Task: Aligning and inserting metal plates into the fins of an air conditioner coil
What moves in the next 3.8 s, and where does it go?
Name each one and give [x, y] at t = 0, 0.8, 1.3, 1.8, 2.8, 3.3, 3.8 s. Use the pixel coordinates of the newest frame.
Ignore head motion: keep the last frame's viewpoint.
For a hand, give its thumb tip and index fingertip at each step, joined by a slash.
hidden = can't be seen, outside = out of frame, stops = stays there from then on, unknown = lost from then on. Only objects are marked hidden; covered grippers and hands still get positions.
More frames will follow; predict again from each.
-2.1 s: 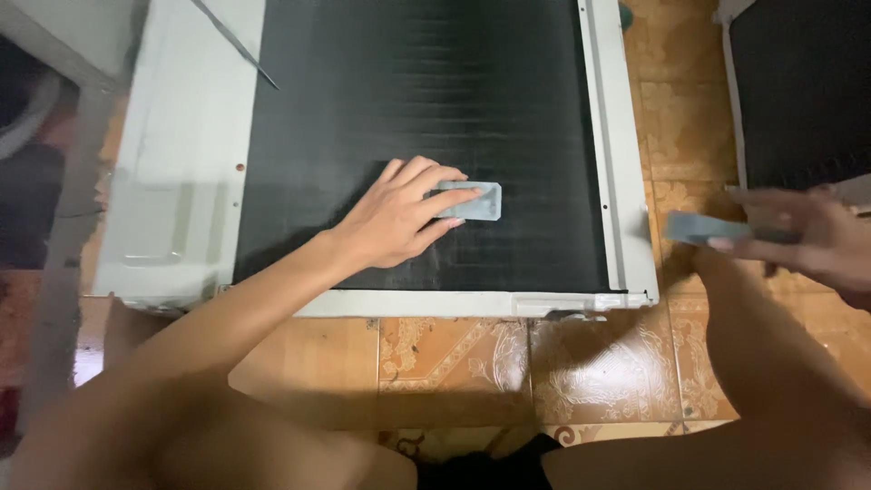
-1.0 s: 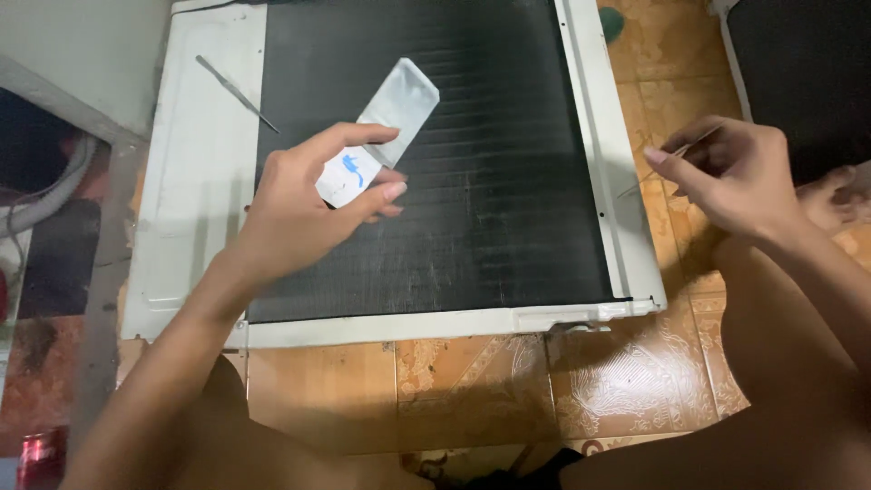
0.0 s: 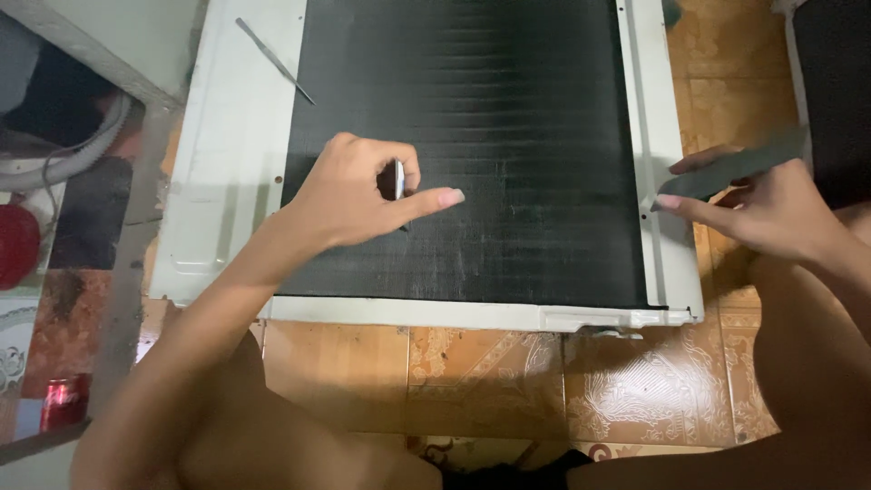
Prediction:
bent metal plate with white and blue end: [399, 184] [400, 177] [429, 179] [470, 176] [474, 174] [477, 172] [481, 169]
plain gray bent metal plate: [731, 167] [725, 183] [692, 194] [593, 180] [581, 175] stops
left hand: [452, 199]/[406, 204] [409, 232]/[408, 179] [459, 221]/[458, 168] [508, 211]/[497, 169] [507, 202]/[497, 164] [506, 200]/[499, 161] [513, 206]/[510, 162]
right hand: [669, 209]/[683, 174] [670, 222]/[676, 173] [646, 237]/[640, 180] [551, 219]/[552, 178] [546, 211]/[543, 170] stops

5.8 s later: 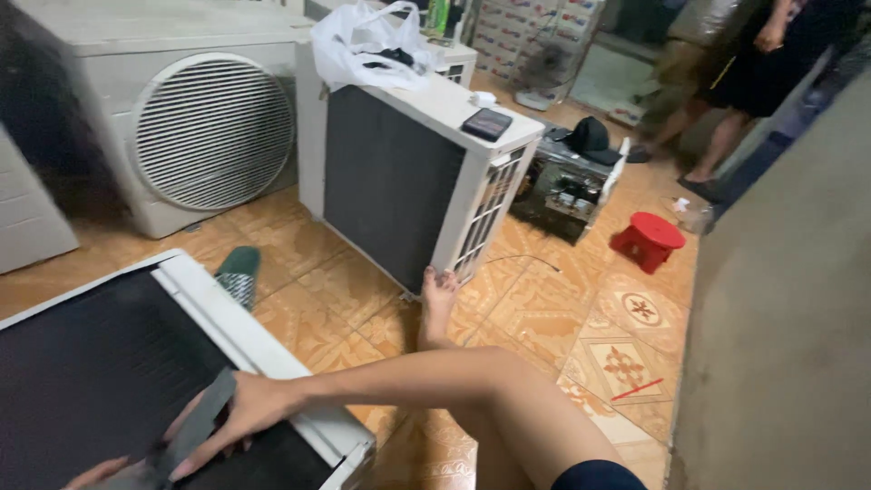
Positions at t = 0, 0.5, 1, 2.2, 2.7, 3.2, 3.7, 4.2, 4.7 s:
bent metal plate with white and blue end: [122, 480] [93, 468] outside outside stops
plain gray bent metal plate: [199, 422] [215, 401] [156, 458] [174, 460] stops
left hand: [173, 479]/[147, 434] [146, 480]/[117, 427] outside outside outside outside stops
right hand: [202, 461]/[177, 443] [200, 452]/[191, 407] outside/[126, 467] outside/[145, 472] stops

